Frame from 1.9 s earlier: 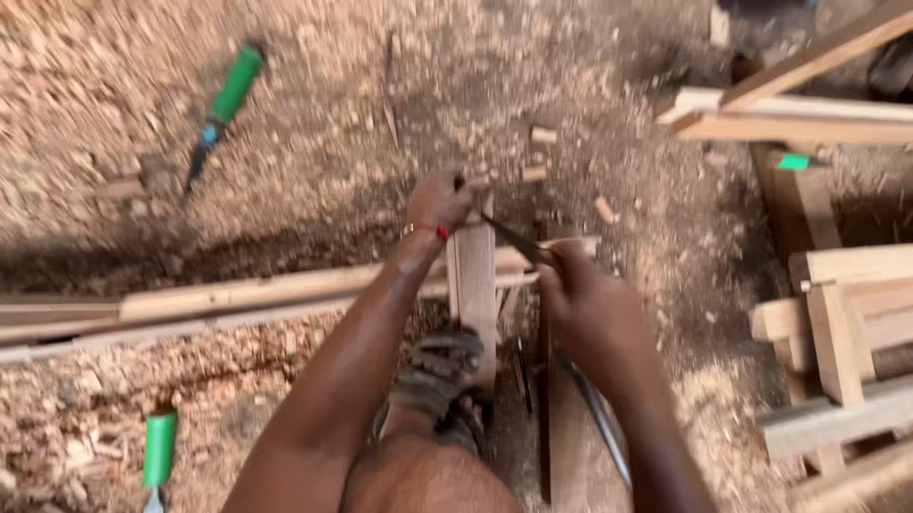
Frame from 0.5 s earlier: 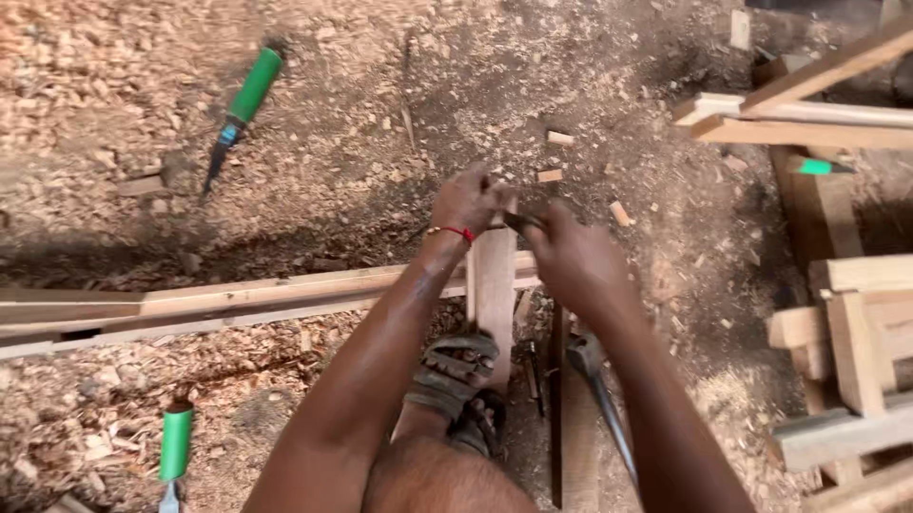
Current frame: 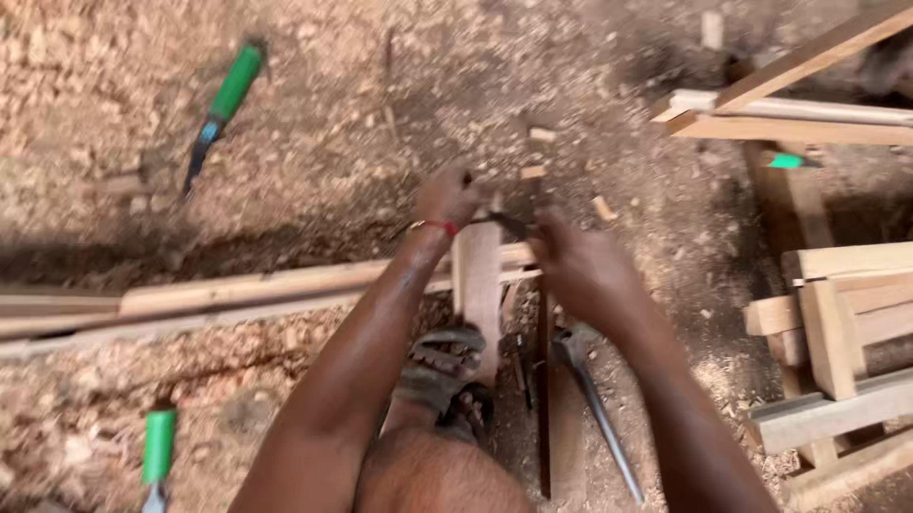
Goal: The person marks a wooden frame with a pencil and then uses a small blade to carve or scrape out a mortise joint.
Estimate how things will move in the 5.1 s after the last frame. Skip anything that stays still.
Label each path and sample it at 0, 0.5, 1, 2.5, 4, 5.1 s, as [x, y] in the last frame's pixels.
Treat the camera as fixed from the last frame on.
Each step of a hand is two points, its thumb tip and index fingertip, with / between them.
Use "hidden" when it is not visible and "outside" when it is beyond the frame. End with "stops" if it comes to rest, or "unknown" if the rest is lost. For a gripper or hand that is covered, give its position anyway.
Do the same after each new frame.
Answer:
narrow hand saw with wooden handle: [516, 228] [517, 224] [729, 422] outside [721, 465] [484, 275]
short wooden plank: [478, 288] [484, 291] [481, 276] [464, 295] [474, 287] [497, 262]
left hand: [493, 182]/[476, 193] [499, 182]/[480, 190] [490, 183]/[472, 191] [486, 338]/[517, 335] [458, 231]/[450, 207] [464, 175]/[456, 187]
right hand: [537, 235]/[541, 243] [530, 224]/[539, 231] [770, 495]/[781, 458] outside outside/[716, 483] [498, 288]/[485, 305]

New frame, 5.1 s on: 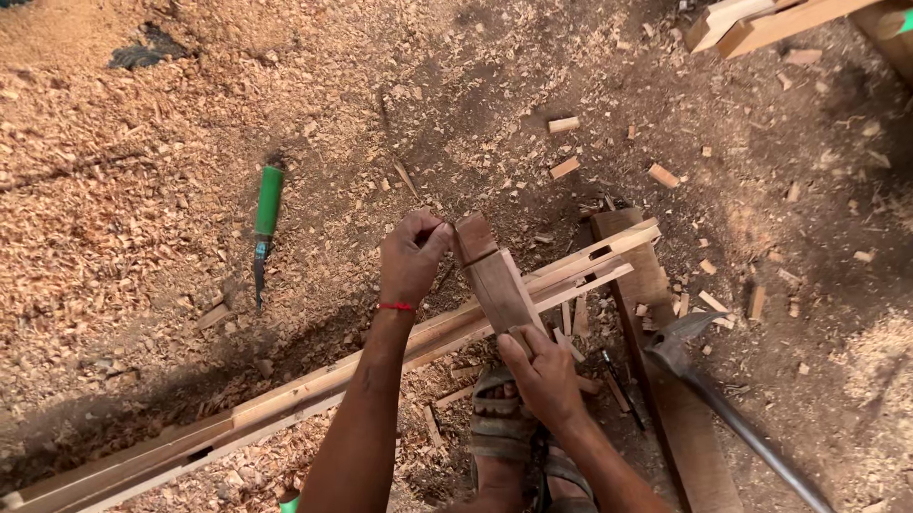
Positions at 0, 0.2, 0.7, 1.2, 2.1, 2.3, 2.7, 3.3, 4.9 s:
narrow hand saw with wooden handle: [495, 321] [486, 303] [499, 313] [501, 313] [498, 289] [491, 277] [486, 262] [507, 289] [507, 307]
left hand: [446, 227]/[443, 240] [445, 227]/[442, 239] [448, 228]/[444, 239] [449, 226]/[447, 236] [452, 218]/[452, 226] [450, 218]/[455, 226] [453, 216]/[455, 223] [454, 211]/[454, 211] [462, 215]/[456, 225]
right hand: [506, 335]/[510, 347] [505, 333]/[511, 353] [511, 328]/[509, 349] [516, 331]/[516, 352] [510, 313]/[509, 320] [508, 319]/[510, 325] [510, 316]/[512, 328] [515, 319]/[521, 312] [523, 328]/[529, 323]

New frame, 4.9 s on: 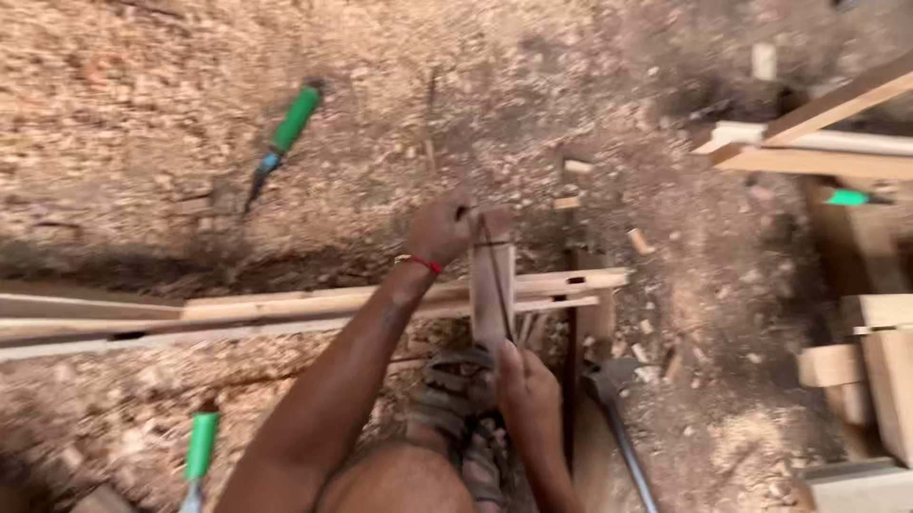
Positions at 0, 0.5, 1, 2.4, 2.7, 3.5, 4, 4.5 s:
narrow hand saw with wooden handle: [502, 305] [501, 276] [494, 224] [512, 305] [501, 224] [493, 227] [502, 284] [495, 251]
short wooden plank: [494, 299] [500, 304] [497, 309] [506, 312] [500, 307] [496, 310] [498, 295] [492, 312]
left hand: [484, 215]/[472, 222] [485, 215]/[481, 223] [487, 215]/[481, 220] [494, 213]/[485, 214] [490, 210]/[485, 218] [486, 210]/[480, 207] [483, 200]/[485, 189] [483, 207]/[481, 205]
right hand: [515, 326]/[513, 326] [505, 308]/[498, 329] [510, 285]/[505, 327] [511, 335]/[513, 328] [507, 287]/[512, 300] [503, 283]/[508, 315] [511, 311]/[515, 328] [506, 295]/[518, 299]

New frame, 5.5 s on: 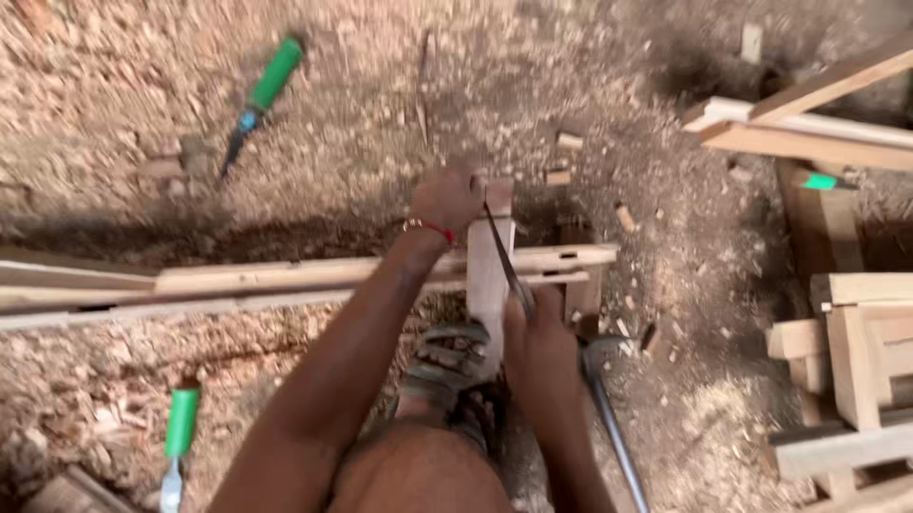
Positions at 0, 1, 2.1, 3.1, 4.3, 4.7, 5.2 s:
narrow hand saw with wooden handle: [511, 274] [518, 267] [488, 223] [491, 235] hidden [697, 466] [727, 475]
short wooden plank: [489, 279] [501, 268] [483, 266] [465, 271] [483, 244] [472, 179] [385, 266]
left hand: [488, 188]/[486, 175] [487, 188]/[491, 163] [479, 171]/[477, 164] [491, 208]/[486, 195] [512, 256]/[500, 240] [513, 175]/[509, 131] [443, 266]/[433, 247]
right hand: [511, 295]/[529, 290] [523, 307]/[534, 294] [501, 242]/[517, 229] [492, 244]/[506, 217] unknown

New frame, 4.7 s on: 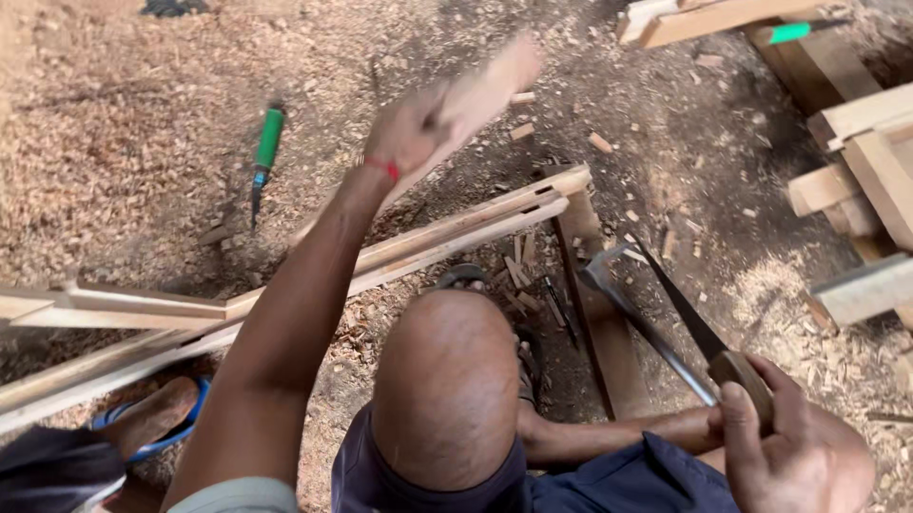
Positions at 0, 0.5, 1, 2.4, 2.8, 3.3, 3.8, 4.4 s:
narrow hand saw with wooden handle: [702, 331] [702, 319] [552, 266] [521, 249] [499, 261] [506, 262] [491, 245] [529, 279]
short wooden plank: [425, 143] [395, 246] [386, 248] [384, 250] [383, 244] [384, 247] [387, 262] [386, 246]
left hand: [457, 125]/[442, 90] [444, 232]/[431, 219] [459, 218]/[442, 226] [444, 238]/[434, 228] [455, 235]/[437, 225] [455, 243]/[437, 232] [453, 248]/[439, 230] [454, 238]/[439, 225]
right hand: [732, 392]/[761, 358] [730, 377]/[743, 340] [553, 312]/[567, 305] [543, 264]/[527, 272] [522, 269]/[511, 282] [519, 273]/[512, 283] [513, 266]/[504, 276] [556, 298]/[542, 311]

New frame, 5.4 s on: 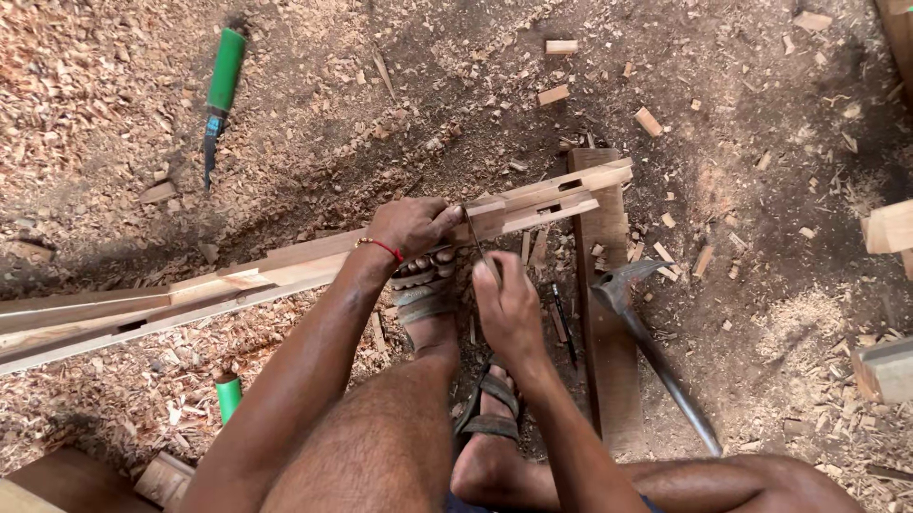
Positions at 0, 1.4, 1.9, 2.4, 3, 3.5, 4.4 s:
narrow hand saw with wooden handle: [479, 252] [506, 286] [506, 296] [496, 265] [479, 229] [495, 287] [515, 300]
left hand: [459, 208]/[441, 221] [460, 227]/[442, 215] [462, 232]/[447, 220] [473, 230]/[444, 215] [461, 231]/[449, 212] [465, 230]/[443, 211] [457, 224]/[452, 205]
right hand: [489, 275]/[494, 265] [510, 308]/[513, 296] [514, 332]/[518, 320] [506, 300]/[514, 286] [495, 283]/[499, 277] [503, 308]/[513, 288] [512, 318]/[518, 307]

